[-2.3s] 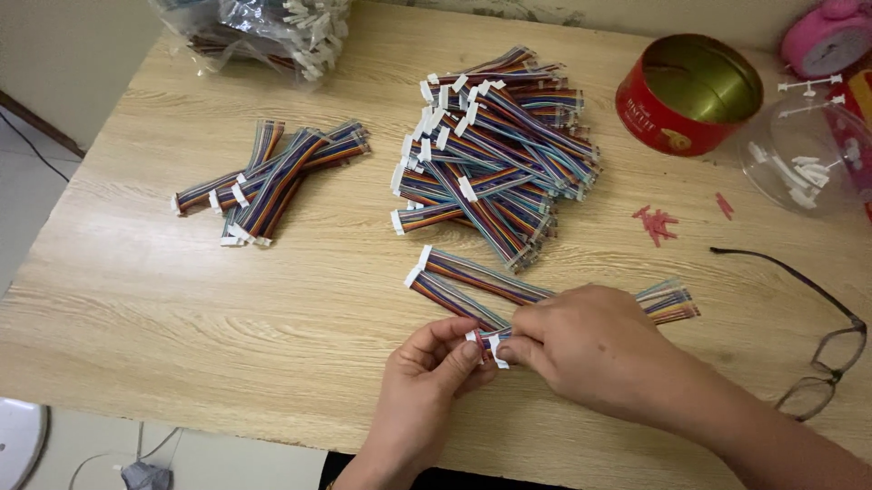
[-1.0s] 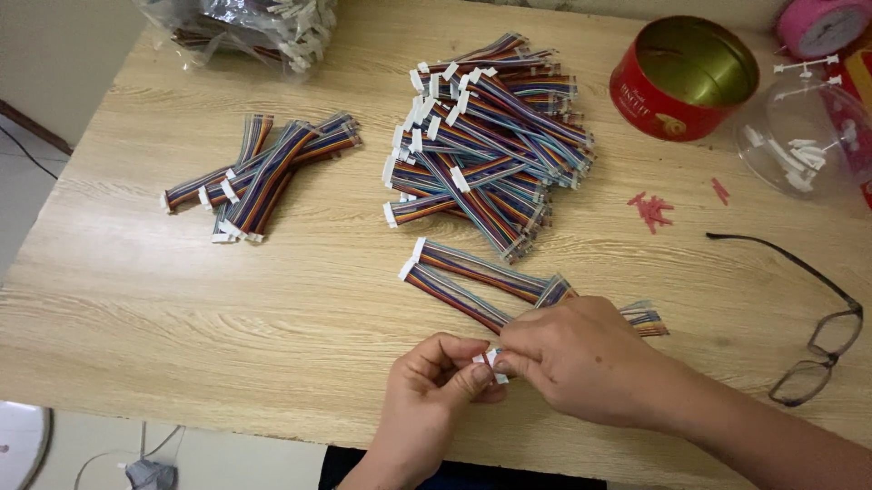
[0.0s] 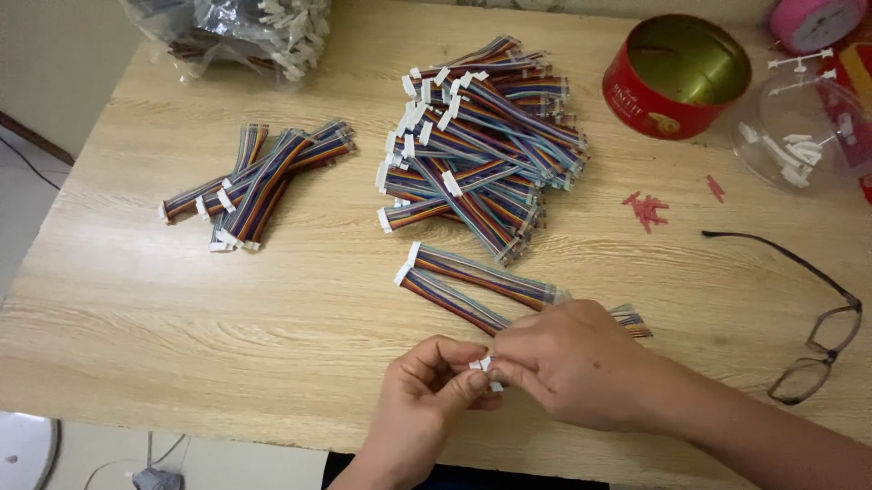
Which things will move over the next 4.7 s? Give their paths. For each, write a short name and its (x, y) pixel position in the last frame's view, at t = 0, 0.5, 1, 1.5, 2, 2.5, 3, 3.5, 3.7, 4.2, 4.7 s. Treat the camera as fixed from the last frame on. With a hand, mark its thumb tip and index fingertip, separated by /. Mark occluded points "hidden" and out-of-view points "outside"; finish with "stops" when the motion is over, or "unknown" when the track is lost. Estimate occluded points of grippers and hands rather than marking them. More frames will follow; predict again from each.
rainbow ribbon cable with white connector: (572, 343) (576, 338) (554, 346) (641, 239) (659, 218) (664, 211) (657, 300) (540, 328) (548, 323) (505, 346) (505, 351)
rainbow ribbon cable with white connector: (525, 327) (522, 325) (517, 310) (446, 321) (469, 321) (464, 316) (468, 388) stops
rainbow ribbon cable with white connector: (459, 305) (459, 305) (459, 305) (459, 305) (459, 305) (472, 347) (447, 308) (503, 288) (512, 301) (540, 311) (545, 323)
small red plastic clip: hidden hidden hidden hidden hidden hidden (599, 250) (492, 308) hidden hidden hidden
left hand: (483, 369)/(487, 357) (469, 356)/(474, 341) (455, 351)/(457, 334) (380, 315)/(374, 297) (409, 289)/(396, 281) (409, 290)/(399, 288) (391, 285)/(391, 258) (410, 311)/(418, 301) (427, 318)/(435, 307) (454, 332)/(452, 310) (466, 333)/(455, 303)
right hand: (495, 374)/(507, 370) (493, 360)/(512, 358) (484, 360)/(501, 360) (612, 250)/(630, 239) (631, 227)/(658, 233) (648, 221)/(664, 225) (609, 269)/(595, 245) (526, 337)/(492, 290) (522, 338)/(499, 310) (505, 355)/(473, 284) (488, 375)/(472, 311)

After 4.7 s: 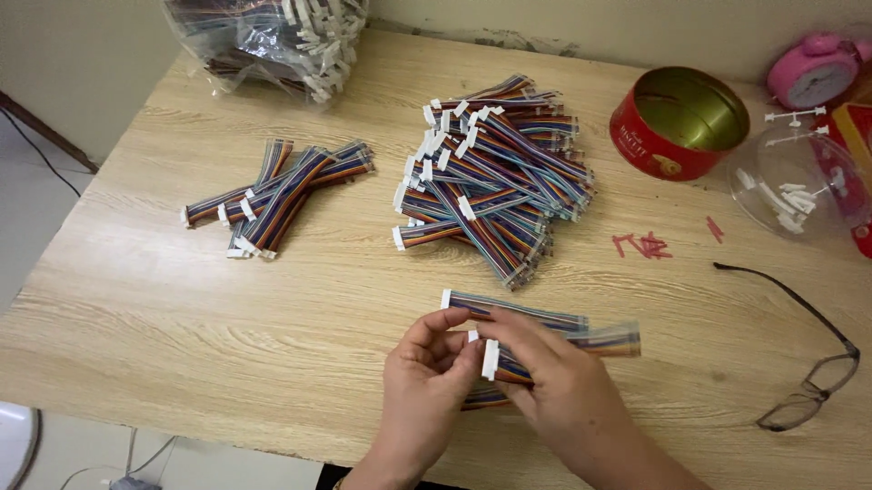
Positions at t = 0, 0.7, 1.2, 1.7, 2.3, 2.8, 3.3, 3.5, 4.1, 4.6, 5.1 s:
rainbow ribbon cable with white connector: (515, 365) (534, 350) (525, 358) (530, 349) (531, 344) (532, 351) (534, 356) (525, 364) (516, 379) (524, 375) (517, 371)
rainbow ribbon cable with white connector: (559, 339) (561, 323) (554, 325) (552, 320) (552, 317) (557, 317) (555, 312) (565, 319) (568, 330) stops
small red plastic clip: hidden (488, 345) (488, 345) (489, 345) hidden hidden (496, 353) (488, 357) (483, 356) (478, 355) (476, 358)
left hand: (476, 346)/(466, 317) (465, 343)/(465, 320) (474, 347)/(465, 318) (471, 341)/(463, 312) (478, 340)/(494, 343) (482, 342)/(492, 350) (477, 351)/(478, 319) (473, 353)/(467, 309) (471, 350)/(462, 309) (463, 349)/(454, 309) (461, 346)/(453, 312)
right hand: (496, 388)/(486, 324) (495, 373)/(491, 326) (494, 377)/(480, 332) (495, 367)/(482, 327) (496, 360)/(484, 326) (498, 368)/(483, 324) (509, 380)/(492, 331) (512, 392)/(487, 336) (513, 395)/(477, 333) (518, 397)/(481, 333) (517, 388)/(474, 334)

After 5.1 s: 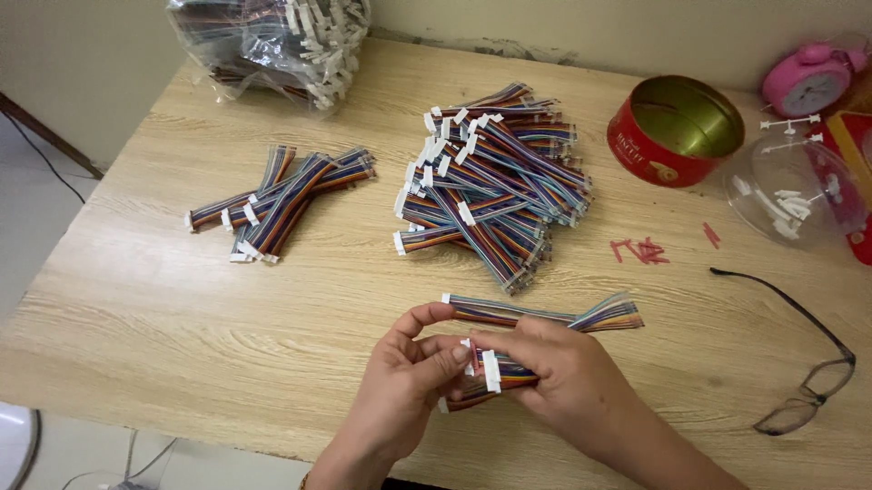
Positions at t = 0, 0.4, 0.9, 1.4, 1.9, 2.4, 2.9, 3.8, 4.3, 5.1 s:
rainbow ribbon cable with white connector: (515, 372) (538, 355) (546, 336) (553, 342) (517, 350) (508, 346) (516, 324) (514, 323) (529, 310) (519, 307)
rainbow ribbon cable with white connector: (559, 331) (581, 322) (583, 299) (603, 300) (569, 305) (556, 305) (549, 296) (544, 293) (538, 285) (522, 239)
small red plastic clip: (474, 358) (492, 341) (503, 327) (513, 327) (499, 322) (486, 318) (473, 313) (471, 312) hidden hidden
left hand: (459, 347)/(452, 313) (476, 334)/(474, 302) (488, 319)/(476, 291) (508, 316)/(498, 281) (472, 316)/(458, 283) (470, 326)/(451, 291) (459, 309)/(445, 280) (456, 304)/(450, 279) (457, 301)/(445, 274) (445, 289)/(432, 276)
right hand: (514, 388)/(472, 335) (522, 375)/(491, 319) (534, 355)/(502, 309) (556, 361)/(512, 301) (524, 356)/(480, 308) (502, 360)/(472, 307) (485, 345)/(473, 291) (509, 341)/(470, 290) (489, 355)/(496, 255) (487, 336)/(498, 293)

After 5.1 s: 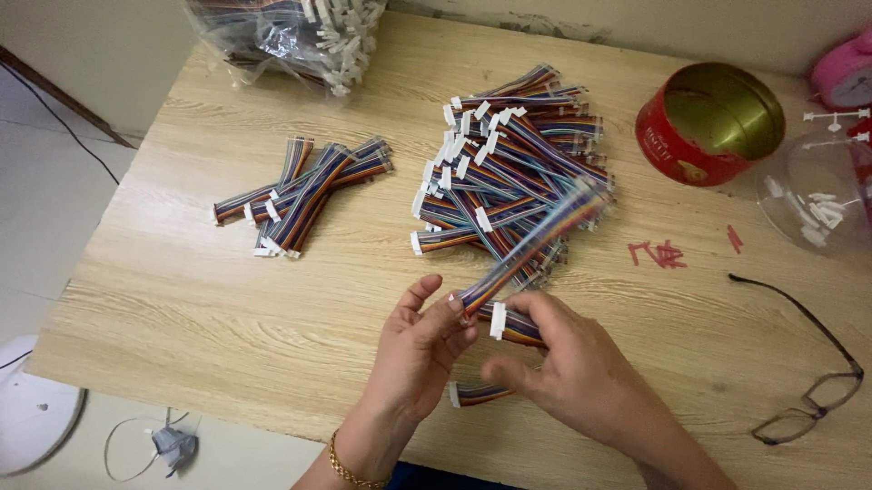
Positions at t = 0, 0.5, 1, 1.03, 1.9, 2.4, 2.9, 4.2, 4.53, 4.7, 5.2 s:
rainbow ribbon cable with white connector: (523, 327) (561, 349) (648, 271) (643, 274) (567, 343) (592, 331) (523, 313) (526, 298) (541, 324) (571, 349) (532, 358)
rainbow ribbon cable with white connector: (531, 249) (528, 285) (538, 284) (538, 287) (547, 288) (549, 300) (559, 306) (525, 325) (561, 304) (565, 309) (561, 317)
left hand: (451, 299)/(439, 282) (455, 302)/(442, 291) (452, 304)/(437, 294) (452, 303)/(437, 293) (464, 306)/(457, 287) (474, 322)/(471, 303) (472, 324)/(458, 292) (482, 328)/(465, 293) (478, 321)/(470, 298) (477, 320)/(472, 299) (475, 332)/(458, 301)
right hand: (489, 356)/(503, 309) (492, 345)/(510, 340) (604, 265)/(614, 248) (604, 269)/(610, 257) (535, 339)/(552, 321) (496, 326)/(523, 323) (509, 341)/(499, 295) (501, 324)/(514, 304) (528, 341)/(527, 322) (515, 350)/(501, 325) (516, 360)/(496, 319)

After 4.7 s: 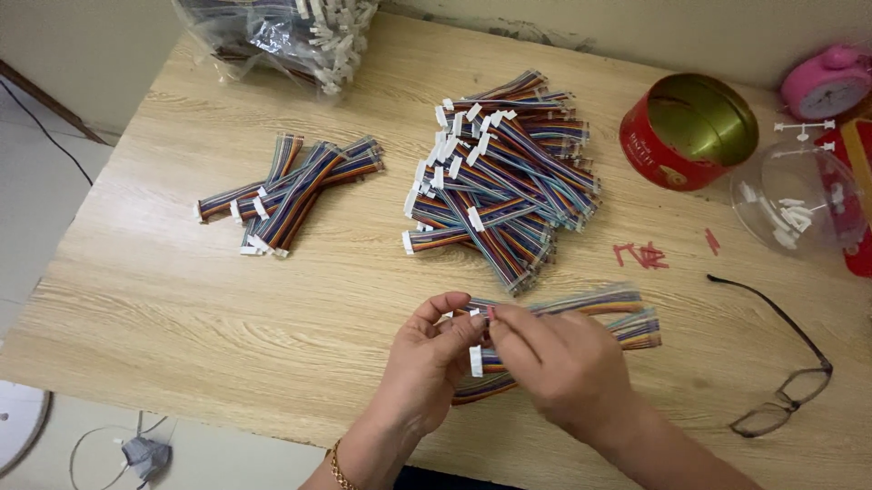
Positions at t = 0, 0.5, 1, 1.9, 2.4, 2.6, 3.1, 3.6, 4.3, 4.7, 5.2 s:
rainbow ribbon cable with white connector: (565, 344) (526, 354) (521, 342) (513, 344) (522, 344) (528, 343) (527, 353) (526, 354) (526, 370) (513, 358) (521, 337)
rainbow ribbon cable with white connector: (559, 306) (554, 314) (545, 320) (555, 314) (558, 306) (567, 307) (567, 309) (568, 315) (571, 324) (560, 316) (555, 311)
small red plastic clip: (490, 313) hidden hidden hidden hidden (490, 328) (488, 330) (487, 334) hidden hidden (482, 322)
left hand: (472, 317)/(466, 298) (469, 330)/(453, 300) (477, 324)/(461, 300) (472, 319)/(461, 292) (474, 324)/(463, 292) (476, 320)/(468, 292) (472, 322)/(464, 291) (472, 322)/(468, 294) (478, 337)/(467, 301) (473, 331)/(461, 296) (462, 319)/(467, 298)
right hand: (511, 346)/(499, 321) (511, 356)/(492, 316) (508, 363)/(486, 309) (500, 364)/(483, 307) (499, 365)/(486, 311) (502, 367)/(492, 311) (508, 370)/(490, 309) (512, 372)/(492, 311) (511, 379)/(483, 321) (508, 372)/(476, 309) (495, 358)/(482, 302)

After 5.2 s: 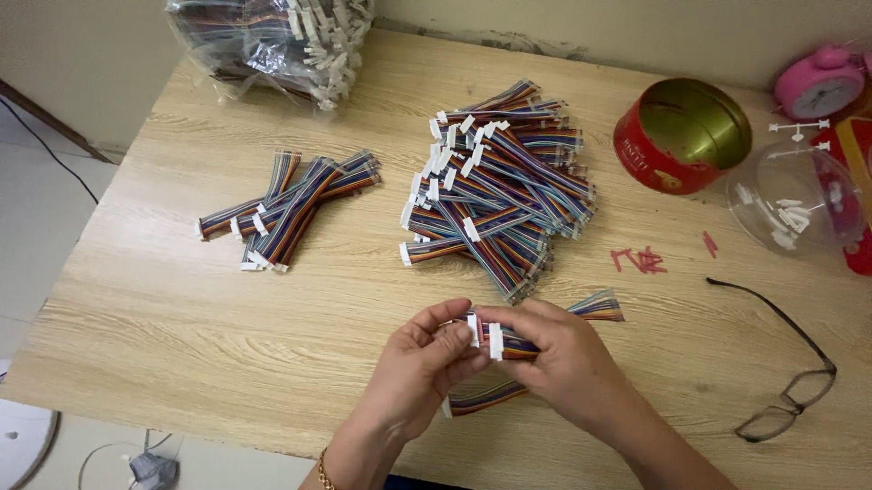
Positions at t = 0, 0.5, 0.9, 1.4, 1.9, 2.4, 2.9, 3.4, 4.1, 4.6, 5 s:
rainbow ribbon cable with white connector: (519, 343) (516, 338) (520, 340) (576, 333) (569, 331) (553, 340) (545, 342) (541, 341) (488, 346) (489, 346) (493, 335)
rainbow ribbon cable with white connector: (552, 316) (548, 315) (546, 310) (546, 305) (527, 308) (522, 311) (470, 340) (471, 337) (468, 344) (468, 343) (471, 334)
small red plastic clip: (480, 329) (478, 331) (472, 327) (468, 328) (470, 335) (471, 340) (474, 342) (476, 340) (473, 346) (473, 346) (476, 336)
left hand: (460, 326)/(465, 305) (463, 326)/(469, 308) (458, 320)/(472, 321) (458, 324)/(471, 322) (462, 337)/(474, 331) (466, 343)/(475, 336) (469, 339)/(482, 336) (468, 336)/(481, 333) (465, 343)/(477, 339) (467, 343)/(478, 336) (467, 333)/(481, 328)
right hand: (493, 365)/(479, 309) (492, 358)/(477, 313) (490, 364)/(485, 287) (498, 333)/(512, 328) (484, 336)/(507, 334) (483, 343)/(503, 349) (488, 343)/(506, 347) (486, 342)/(506, 345) (485, 349)/(502, 351) (484, 349)/(505, 354) (489, 336)/(513, 344)

